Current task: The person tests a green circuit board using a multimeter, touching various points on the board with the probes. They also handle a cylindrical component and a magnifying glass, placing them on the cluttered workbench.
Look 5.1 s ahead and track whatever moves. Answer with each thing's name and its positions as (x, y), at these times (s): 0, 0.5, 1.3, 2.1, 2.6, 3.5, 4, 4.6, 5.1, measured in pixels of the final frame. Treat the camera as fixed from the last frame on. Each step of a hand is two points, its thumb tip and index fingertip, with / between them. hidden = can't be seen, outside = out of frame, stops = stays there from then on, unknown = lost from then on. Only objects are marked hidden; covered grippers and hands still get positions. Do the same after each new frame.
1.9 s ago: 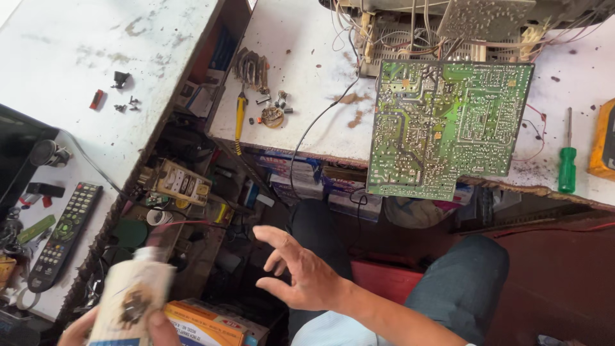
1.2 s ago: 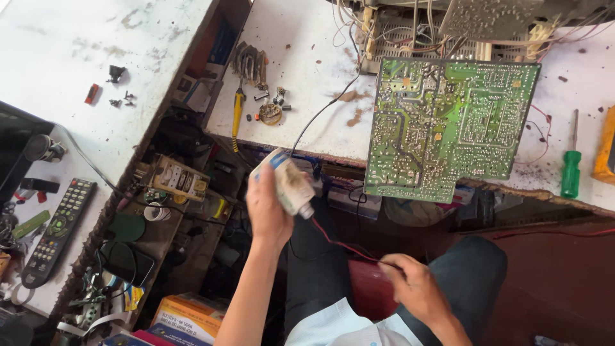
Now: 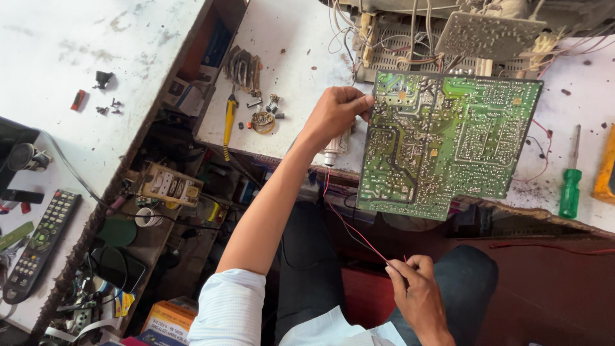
left hand: (371, 99)/(370, 112) (375, 97)/(373, 111) (375, 96)/(371, 110) (375, 99)/(370, 119) (376, 111)/(370, 121) (371, 109)/(370, 120) (373, 107)/(370, 121) (375, 113)/(371, 120) (362, 127)/(354, 125)
right hand: (389, 270)/(390, 261) (395, 261)/(398, 253) (394, 263)/(399, 256) (422, 235)/(417, 227) (421, 235)/(416, 228) (425, 237)/(424, 223) (424, 236)/(419, 228) (421, 236)/(418, 228) (429, 224)/(422, 215)

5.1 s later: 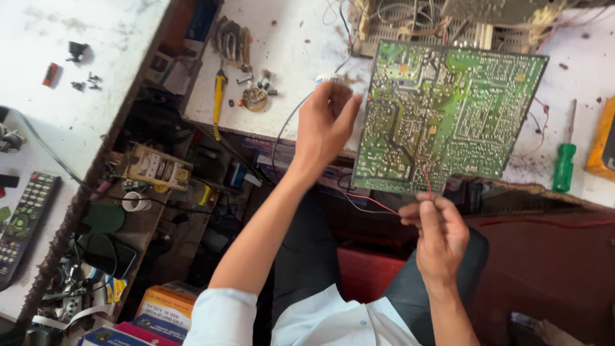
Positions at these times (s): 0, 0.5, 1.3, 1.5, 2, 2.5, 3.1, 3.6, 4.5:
white cylindrical bulb with wires: (329, 86) (329, 86) (329, 86) (329, 86) (329, 86) (329, 86) (329, 86) (329, 86) (311, 107)
left hand: (359, 104)/(351, 102) (397, 196)/(398, 191) (361, 166)/(359, 166) (363, 161)/(359, 160) (363, 159)/(359, 157) (362, 160)/(358, 156) (363, 160)/(358, 155) (354, 196)/(353, 196) (326, 128)/(295, 104)
right hand: (427, 205)/(419, 195) (400, 204)/(398, 191) (394, 192)/(396, 179) (391, 177)/(393, 173) (387, 165)/(387, 165) (381, 158)/(382, 160) (381, 158)/(381, 160) (361, 206)/(358, 200) (356, 221)/(349, 217)

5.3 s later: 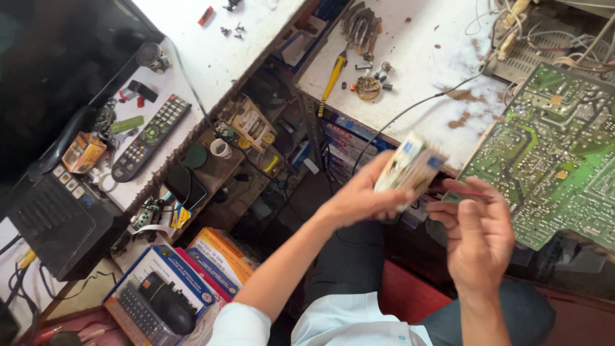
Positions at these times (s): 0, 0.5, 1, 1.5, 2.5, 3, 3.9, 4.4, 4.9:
white cylindrical bulb with wires: (408, 171) (370, 102) (333, 37) outside hidden hidden hidden hidden hidden
black power plug with cord: hidden hidden hidden hidden (406, 258) (332, 187) (330, 192) (341, 195) (332, 198)
right hand: (470, 205)/(469, 186) (454, 283)/(449, 274) (548, 292)/(548, 287) (542, 296)/(542, 292) (394, 263)/(396, 247) outside outside outside outside

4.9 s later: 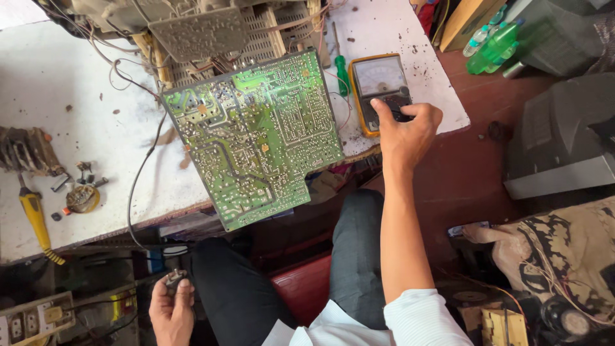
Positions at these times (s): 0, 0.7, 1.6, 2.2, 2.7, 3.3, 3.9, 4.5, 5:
black power plug with cord: (174, 282) (152, 279) (24, 316) (15, 314) (13, 332) stops
left hand: (185, 282)/(181, 275) (165, 277)/(163, 273) (33, 307)/(44, 299) (11, 310)/(26, 298) (105, 317)/(104, 320) (232, 280)/(228, 275) (296, 277)/(295, 267) (311, 280)/(314, 268) (400, 278)/(410, 257)
right hand: (376, 104)/(404, 113) (395, 106)/(392, 94) unknown

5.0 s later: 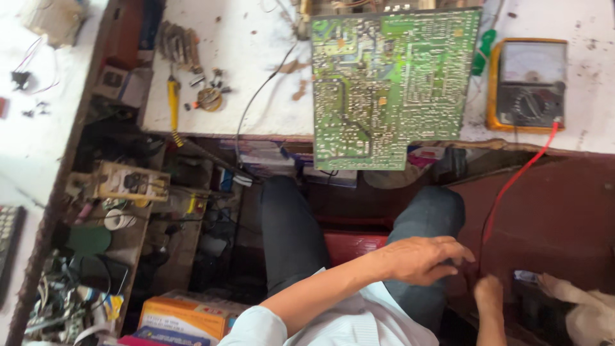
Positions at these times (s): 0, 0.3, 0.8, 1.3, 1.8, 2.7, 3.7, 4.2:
black multimeter probe: hidden hidden (454, 258) (282, 191) (301, 186) (306, 169) (306, 149) (309, 146)
red multimeter probe: hidden hidden hidden hidden hidden hidden (441, 174) (351, 148)
left hand: (452, 274)/(472, 259) (437, 272)/(453, 260) (414, 259)/(424, 238) (282, 196)/(281, 185) (301, 187)/(305, 178) (314, 169)/(310, 159) (317, 142)/(312, 134) (317, 142)/(314, 132)
right hand: (466, 262)/(473, 270) (505, 269)/(504, 275) (455, 265)/(457, 259) (525, 197)/(556, 196) (487, 195)/(499, 192) (478, 233)/(484, 238) (450, 186)/(459, 186) (350, 154)/(356, 151)

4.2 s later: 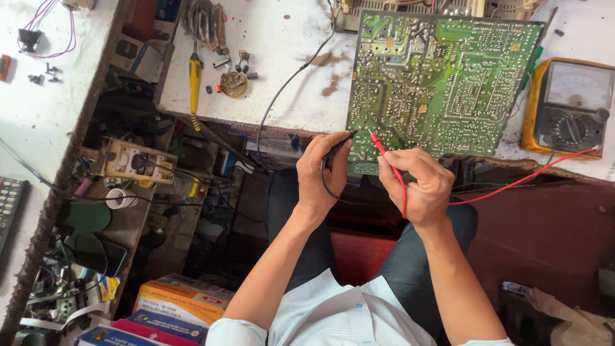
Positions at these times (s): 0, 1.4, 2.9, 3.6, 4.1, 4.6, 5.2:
black multimeter probe: (339, 145) (335, 146) (339, 145) (341, 145) (340, 146) (338, 145) (346, 128)
red multimeter probe: (383, 152) outside (600, 124) (450, 170) (388, 149) (383, 147) (449, 136)
left hand: (348, 142)/(346, 132) (342, 145)/(340, 137) (349, 143)/(346, 132) (350, 143)/(348, 133) (348, 144)/(346, 134) (345, 142)/(344, 133) (354, 126)/(352, 115)
right hand: (382, 158)/(389, 156) (602, 144)/(589, 140) (576, 137)/(577, 134) (437, 165)/(445, 162) (384, 157)/(391, 154) (380, 158)/(385, 155) (446, 139)/(457, 137)

